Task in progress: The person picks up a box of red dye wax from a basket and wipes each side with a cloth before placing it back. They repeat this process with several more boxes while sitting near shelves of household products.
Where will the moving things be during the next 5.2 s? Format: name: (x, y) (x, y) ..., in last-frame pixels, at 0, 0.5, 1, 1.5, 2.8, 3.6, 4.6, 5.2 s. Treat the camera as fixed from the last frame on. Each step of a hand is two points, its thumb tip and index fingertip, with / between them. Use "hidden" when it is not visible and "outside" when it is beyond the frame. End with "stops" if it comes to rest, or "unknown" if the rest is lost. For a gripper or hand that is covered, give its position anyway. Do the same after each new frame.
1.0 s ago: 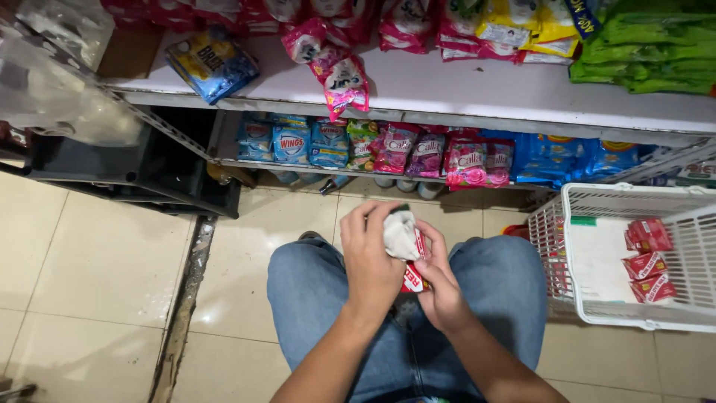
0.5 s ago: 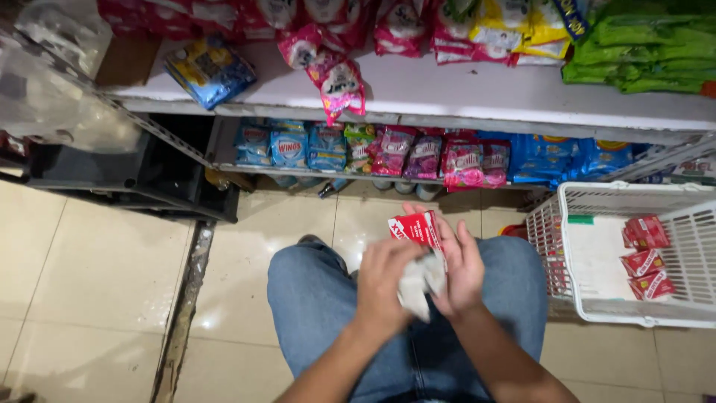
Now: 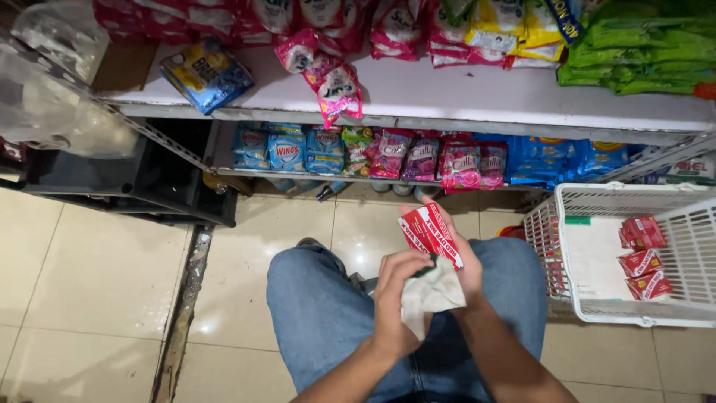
red dye wax box: (431, 236) (426, 238) (445, 232) (438, 253) (424, 237) (428, 257) (420, 252) (433, 227)
off-white cloth with dark green edge: (430, 293) (427, 313) (446, 303) (418, 253) (434, 291) (403, 260) (408, 283) (408, 272)
left hand: (428, 287)/(414, 254) (431, 300)/(418, 270) (450, 303)/(443, 262) (434, 261)/(424, 222) (440, 285)/(432, 254) (430, 270)/(416, 236) (432, 278)/(417, 248) (430, 265)/(414, 233)
right hand: (453, 228)/(426, 201) (442, 230)/(413, 214) (456, 234)/(453, 206) (459, 237)/(445, 206) (457, 233)/(423, 212) (454, 232)/(414, 210) (445, 242)/(422, 206) (438, 225)/(455, 180)

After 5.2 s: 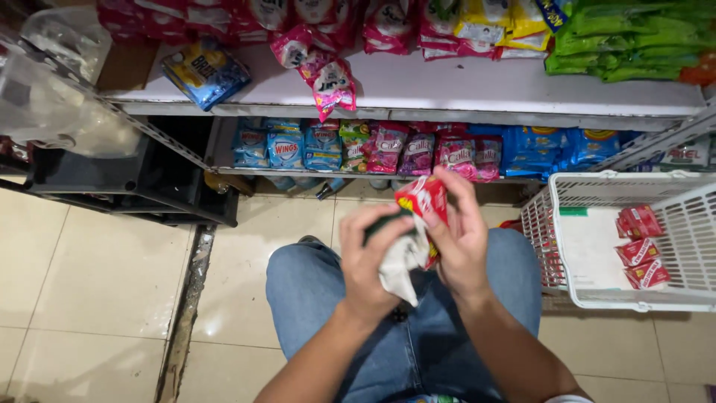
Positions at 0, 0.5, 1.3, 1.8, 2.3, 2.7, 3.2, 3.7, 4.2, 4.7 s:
red dye wax box: (425, 213) (424, 207) (416, 233) (415, 223) (410, 239) (431, 198) (438, 200) (379, 190) (425, 209) (440, 219)
off-white cloth with dark green edge: (401, 255) (403, 258) (378, 243) (381, 247) (378, 232) (415, 264) (387, 244) (379, 238) (390, 241) (367, 238)
left hand: (422, 249)/(406, 217) (431, 252)/(406, 216) (407, 238)/(390, 205) (403, 246)/(399, 216) (385, 229)/(378, 200) (425, 246)/(408, 228) (382, 231)/(371, 201) (372, 219)/(383, 191) (403, 245)/(392, 214) (384, 240)/(367, 183)
right hand: (429, 211)/(446, 167) (447, 204)/(455, 162) (435, 235)/(426, 205) (438, 227)/(427, 207) (421, 216)/(416, 192) (459, 189)/(450, 182) (463, 164)/(454, 129) (424, 223)/(429, 196) (462, 209)/(444, 181) (478, 220)/(457, 173)

